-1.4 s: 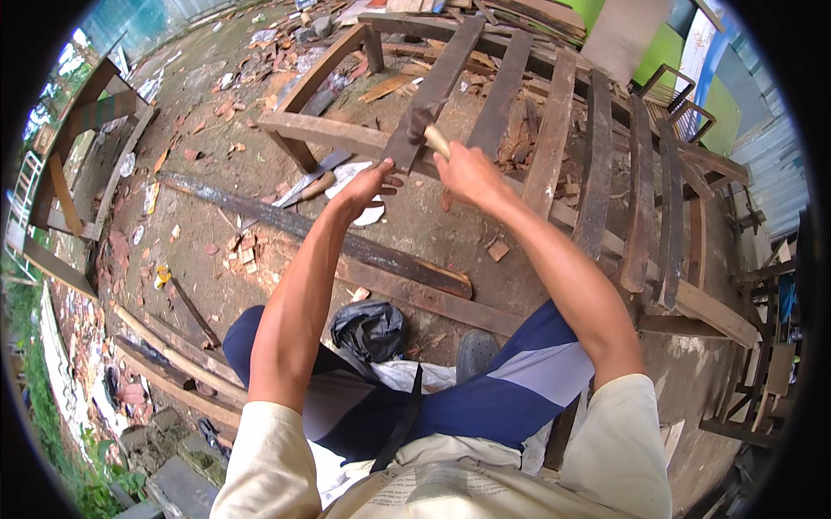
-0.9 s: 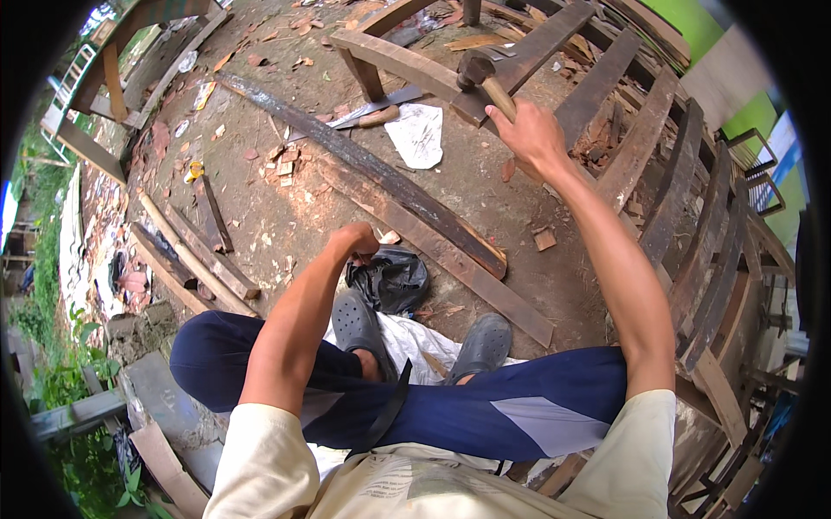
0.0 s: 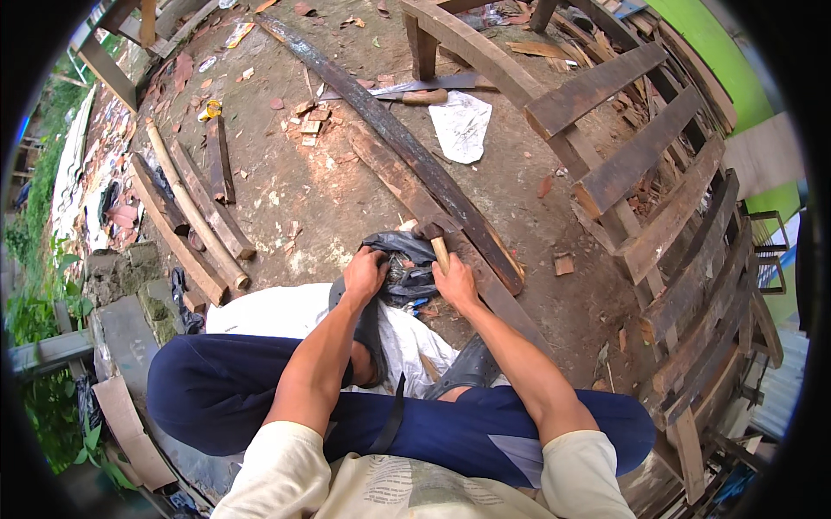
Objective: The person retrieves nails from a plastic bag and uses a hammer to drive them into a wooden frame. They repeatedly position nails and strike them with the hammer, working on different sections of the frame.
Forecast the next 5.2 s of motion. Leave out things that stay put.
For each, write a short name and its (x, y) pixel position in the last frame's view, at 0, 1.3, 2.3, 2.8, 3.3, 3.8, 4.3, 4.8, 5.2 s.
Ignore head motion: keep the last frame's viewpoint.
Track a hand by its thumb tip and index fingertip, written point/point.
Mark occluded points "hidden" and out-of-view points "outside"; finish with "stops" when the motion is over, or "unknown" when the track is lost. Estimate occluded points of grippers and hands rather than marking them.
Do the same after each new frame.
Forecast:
claw hammer with wooden handle: (439, 249) (668, 165) (659, 170) (655, 185) (666, 185) (676, 192) (673, 200) (667, 201) (665, 199)
black plastic bag of nails: (400, 269) (420, 276) stops
small metal nail: hidden (612, 173) hidden hidden hidden (605, 157) (607, 164) (611, 167) (612, 170)
left hand: (386, 266)/(384, 257) (606, 172)/(601, 167) (608, 160)/(600, 152) (621, 170)/(618, 162) (624, 160)/(620, 154) (606, 164)/(598, 154) (606, 168)/(601, 159) (608, 171)/(607, 161) (607, 172)/(608, 162)
right hand: (432, 264)/(446, 263) (630, 166)/(636, 173) (643, 176)/(647, 190) (638, 185)/(641, 196) (649, 187)/(648, 200) (658, 197)/(659, 207) (655, 209)/(659, 219) (647, 215)/(658, 224) (645, 213)/(656, 227)

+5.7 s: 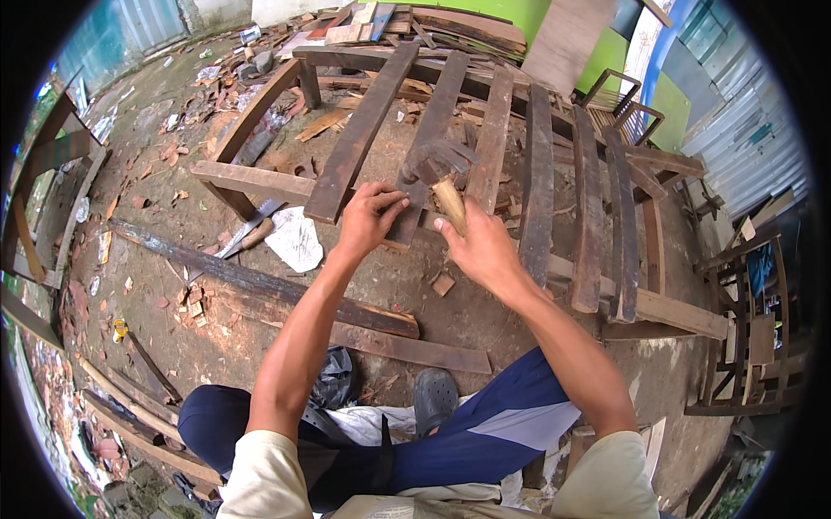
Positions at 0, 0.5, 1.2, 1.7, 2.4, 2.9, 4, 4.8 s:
claw hammer with wooden handle: (447, 196) (445, 196) (442, 200) (449, 183) (451, 180) (444, 201) (458, 233) (458, 220)
left hand: (403, 203)/(399, 193) (404, 206)/(399, 197) (404, 206)/(401, 197) (405, 207)/(401, 199) (406, 206)/(401, 197) (405, 207)/(402, 199) (410, 202)/(407, 196) (387, 221)/(392, 241)
right hand: (436, 226)/(461, 223) (439, 225)/(463, 220) (442, 225)/(459, 217) (446, 216)/(462, 207) (447, 216)/(461, 211) (451, 231)/(462, 220) (444, 253)/(461, 247) (432, 234)/(444, 240)

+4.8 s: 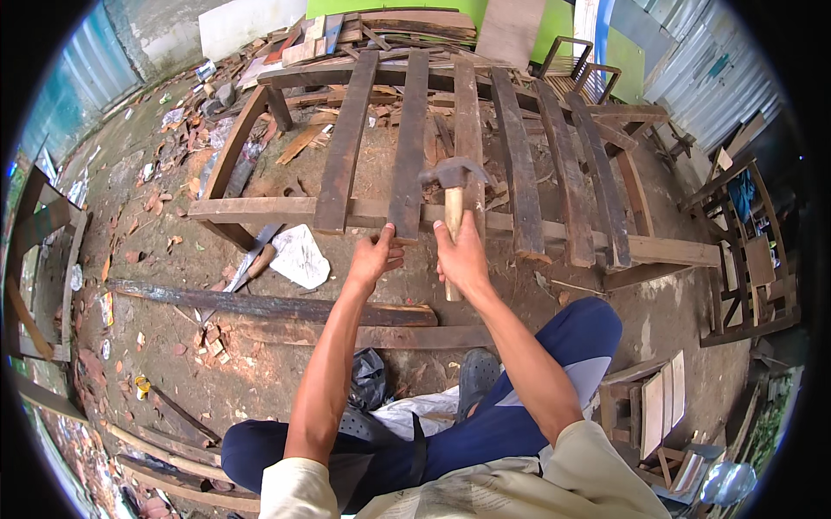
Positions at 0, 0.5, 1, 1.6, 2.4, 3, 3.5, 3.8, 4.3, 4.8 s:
claw hammer with wooden handle: (453, 206) (442, 179) (465, 152) (458, 192) (521, 138) (458, 152) (421, 184) (420, 217) (431, 204) (454, 195)
left hand: (387, 221)/(394, 239) (389, 222)/(390, 240) (391, 222)/(390, 239) (395, 220)/(397, 239) (395, 227)/(401, 243) stops
right hand: (433, 224)/(444, 227) (436, 207)/(450, 193) (451, 185)/(465, 172) (444, 222)/(452, 205) (501, 151)/(492, 157) (451, 171)/(470, 173) (427, 203)/(448, 196) (423, 226)/(440, 215) (434, 222)/(453, 215) (448, 212)/(464, 222)

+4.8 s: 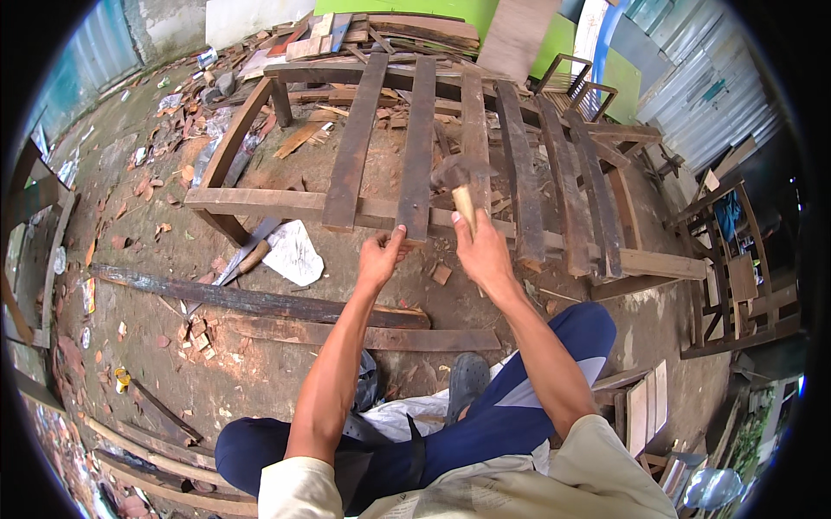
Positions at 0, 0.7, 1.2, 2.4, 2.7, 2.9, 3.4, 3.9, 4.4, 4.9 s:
claw hammer with wooden handle: (462, 199) (509, 174) (460, 207) (440, 213) (445, 207) (429, 200) (454, 217) (467, 213) (487, 206) (493, 212)
left hand: (404, 225)/(402, 238) (402, 226)/(401, 241) (406, 225)/(407, 242) (402, 226)/(401, 242) (405, 225)/(403, 242) (391, 226)/(396, 244) (395, 219)/(392, 231) (408, 206)/(394, 234) stops
right hand: (456, 214)/(469, 226) (478, 194)/(484, 196) (455, 222)/(468, 222) (443, 217)/(457, 219) (441, 227)/(456, 227) (429, 219)/(445, 217) (456, 232)/(469, 233) (465, 224)/(470, 241) (487, 217)/(485, 234) (491, 220)/(490, 238)

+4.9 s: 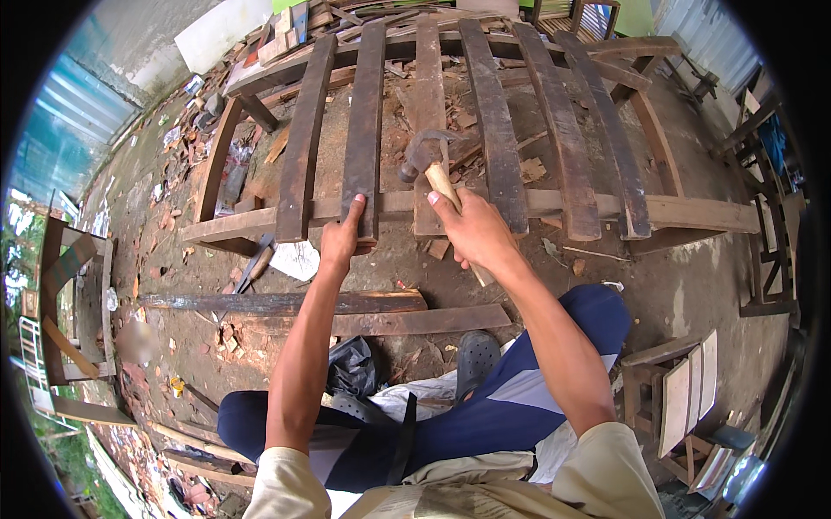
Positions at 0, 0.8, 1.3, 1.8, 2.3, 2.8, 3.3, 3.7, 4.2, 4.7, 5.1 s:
claw hammer with wooden handle: (440, 182) (312, 224) (334, 331) (374, 340) (345, 338) (328, 97) (431, 72) (434, 72) (434, 71) (412, 26) (391, 15)
black plastic bag of nails: (355, 367) (347, 370) (347, 369) (354, 369) (337, 377) (344, 361) stops
small metal nail: hidden hidden hidden hidden (309, 368) (255, 199) (355, 50) (365, 31) stops
left hand: (361, 196)/(363, 224) (338, 354)/(340, 361) (343, 365)/(343, 358) (346, 375)/(347, 372) (317, 368)/(316, 366) (261, 197)/(261, 198) (358, 52)/(357, 56) (368, 32)/(365, 35) (371, 40)/(368, 41) stops
right hand: (431, 195)/(449, 211) (305, 247)/(328, 237) (333, 350)/(343, 339) (370, 356)/(381, 350) (338, 349)/(353, 344) (307, 115)/(320, 121) (415, 82)/(425, 87) (416, 80)/(420, 84) (418, 77)/(420, 81) (399, 35)/(414, 43) (383, 26)/(398, 30)

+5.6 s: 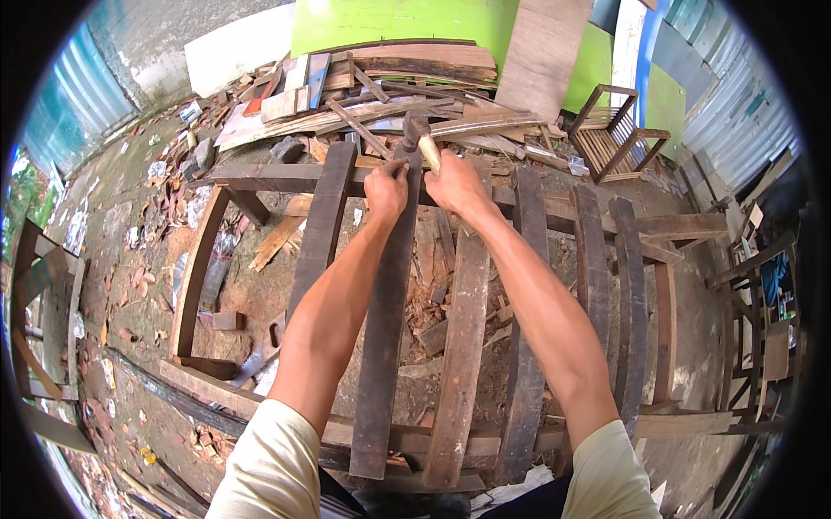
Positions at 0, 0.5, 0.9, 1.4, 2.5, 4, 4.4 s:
claw hammer with wooden handle: (428, 151) (427, 155) (447, 161) (471, 232) (449, 195) (449, 171) (446, 167)
small metal nail: (405, 162) (405, 164) (403, 162) (405, 181) stops
left hand: (405, 164)/(402, 160) (405, 164)/(401, 159) (403, 164)/(400, 159) (402, 205)/(378, 215) (400, 228)/(378, 233) (397, 212)/(384, 241) (398, 210)/(384, 241)
right hand: (429, 174)/(441, 167) (432, 182)/(443, 173) (439, 184)/(456, 181) (454, 241)/(478, 240) (437, 197)/(452, 201) (435, 170)/(446, 169) (433, 166)/(444, 167)

